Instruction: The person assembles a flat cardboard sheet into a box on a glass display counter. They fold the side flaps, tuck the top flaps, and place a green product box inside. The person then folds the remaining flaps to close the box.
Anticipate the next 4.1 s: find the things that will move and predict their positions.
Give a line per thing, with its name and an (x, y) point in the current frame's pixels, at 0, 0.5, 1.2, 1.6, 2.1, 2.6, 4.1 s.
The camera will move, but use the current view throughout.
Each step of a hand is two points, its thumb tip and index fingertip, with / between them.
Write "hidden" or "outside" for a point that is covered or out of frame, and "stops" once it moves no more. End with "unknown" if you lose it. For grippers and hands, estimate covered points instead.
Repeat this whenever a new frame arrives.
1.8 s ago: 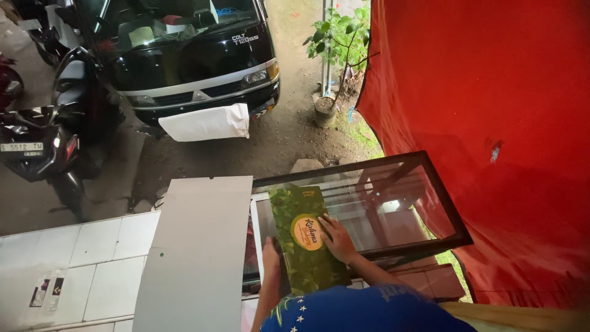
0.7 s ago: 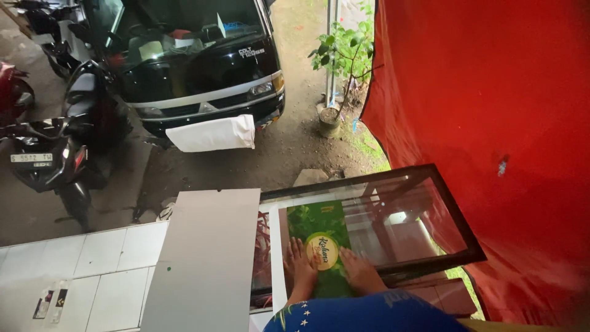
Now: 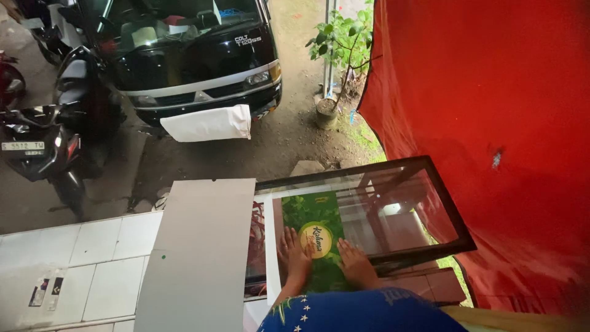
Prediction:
green printed cardboard box blank: (311, 243) (312, 243) (330, 234) (330, 242) (329, 248) (309, 247) (310, 246)
left hand: (308, 243)/(292, 228) (306, 239)/(279, 234) (304, 227)/(311, 226) (310, 231)/(313, 232) (306, 239)/(294, 235) (289, 233)/(281, 231) (335, 257)/(319, 231)
right hand: (340, 262)/(339, 242) (354, 271)/(350, 261) (362, 238)/(349, 235) (355, 235)/(341, 237) (364, 231)/(351, 230) (339, 232)/(334, 232) (340, 243)/(341, 229)

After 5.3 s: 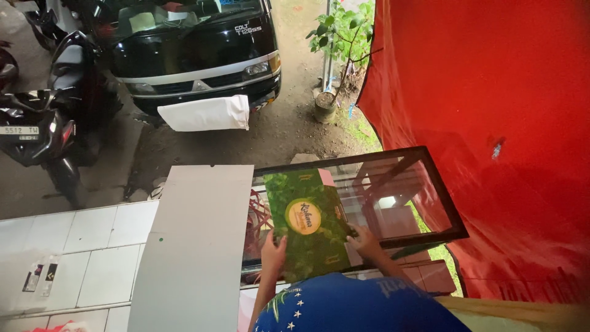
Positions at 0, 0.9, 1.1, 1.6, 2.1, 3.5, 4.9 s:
green printed cardboard box blank: (309, 222) (321, 203) (322, 205) (308, 204) (314, 194) (305, 193) (318, 182)
left hand: (285, 237)/(274, 229) (303, 224)/(294, 209) (301, 222)/(285, 210) (325, 216)/(327, 203) (305, 193)/(313, 186) (304, 194)/(311, 187) (281, 176)/(283, 166)
right hand: (348, 238)/(348, 223) (333, 239)/(327, 232) (340, 228)/(334, 218) (349, 215)/(344, 208) (342, 195)/(339, 184) (334, 188)/(335, 182) (350, 161)/(355, 157)

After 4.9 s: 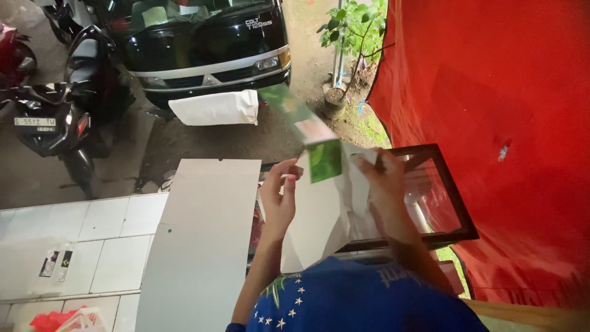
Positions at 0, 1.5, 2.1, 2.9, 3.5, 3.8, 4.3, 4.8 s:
green printed cardboard box blank: (327, 180) (309, 190) (312, 186) (314, 187) (316, 187) (315, 188) (320, 165) (348, 150)
left hand: (291, 174)/(292, 163) (330, 247)/(334, 228) (348, 260)/(343, 232) (346, 255)/(341, 234) (336, 240)/(335, 236) (334, 230)/(335, 226) (332, 190)/(327, 178) (329, 190)/(318, 170)
right hand: (360, 160)/(365, 156) (365, 232)/(372, 221) (347, 249)/(347, 236) (351, 240)/(353, 239) (346, 250)/(346, 255) (349, 239)/(347, 240) (338, 193)/(334, 192) (336, 198)/(334, 190)

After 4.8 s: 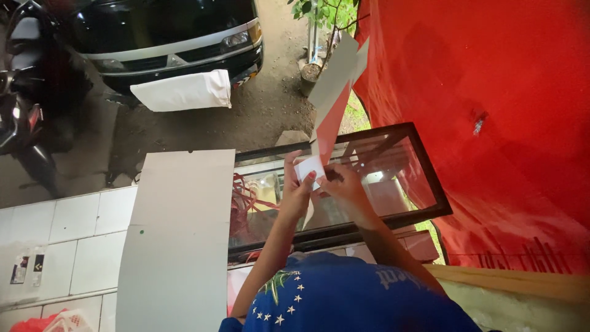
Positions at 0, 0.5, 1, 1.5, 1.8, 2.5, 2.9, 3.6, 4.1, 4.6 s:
green printed cardboard box blank: (330, 129) (335, 144) (339, 152) (339, 145) (338, 141) (285, 105) (295, 125) (318, 166) (297, 174) (293, 180)
left hand: (313, 172)/(300, 152) (313, 176)/(302, 151) (303, 177)/(296, 149) (297, 184)/(294, 147) (293, 192)/(295, 146) (321, 198)/(310, 171) (339, 182)/(336, 153) (335, 190)/(332, 184) (330, 226)/(328, 219) (332, 230)/(328, 227)
right hand: (321, 180)/(318, 172) (333, 166)/(319, 166) (329, 174)/(318, 181) (331, 189)/(318, 197) (329, 196)/(314, 204) (339, 190)/(325, 182) (352, 174)/(343, 167) (350, 196)/(349, 200) (340, 219)/(340, 225) (342, 225)/(347, 227)

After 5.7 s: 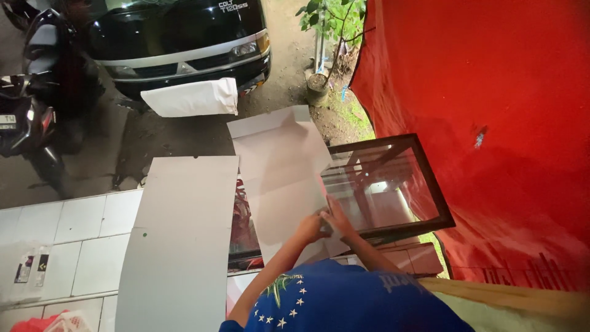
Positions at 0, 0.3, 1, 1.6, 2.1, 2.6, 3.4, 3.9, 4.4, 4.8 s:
left hand: (329, 237)/(327, 211) (320, 229)/(320, 218) (311, 212)/(307, 196) (312, 211)/(308, 193) (313, 214)/(308, 196) (315, 221)/(311, 203) (316, 212)/(311, 193) (319, 216)/(313, 194) (321, 221)/(317, 198) (302, 237)/(299, 218)
right hand: (323, 211)/(327, 195) (310, 219)/(319, 197) (317, 213)/(314, 196) (328, 234)/(327, 217) (337, 233)/(338, 215) (334, 181)/(340, 174) (314, 200)/(315, 184) (328, 171)/(337, 158) (326, 175)/(337, 165) (319, 219)/(319, 202)

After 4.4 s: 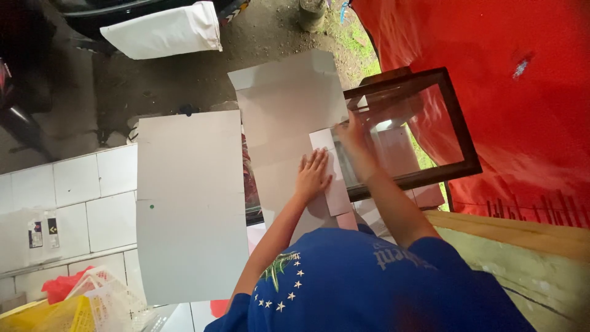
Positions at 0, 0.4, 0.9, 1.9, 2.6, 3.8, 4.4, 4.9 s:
green printed cardboard box blank: (292, 138) (295, 140) (306, 142) (313, 133) (330, 125) (333, 123) (330, 122) (327, 123)
left hand: (331, 176)/(326, 152) (312, 194)/(308, 175) (273, 181)/(254, 171) (300, 184)/(282, 168) (288, 169)/(274, 157) (325, 165)/(298, 145) (308, 156)/(302, 133) (299, 159)/(302, 137)
right hand: (334, 124)/(346, 111) (329, 175)/(329, 157) (335, 173)/(338, 154) (336, 168)/(340, 149) (346, 155)/(353, 136) (343, 160)/(352, 142) stops

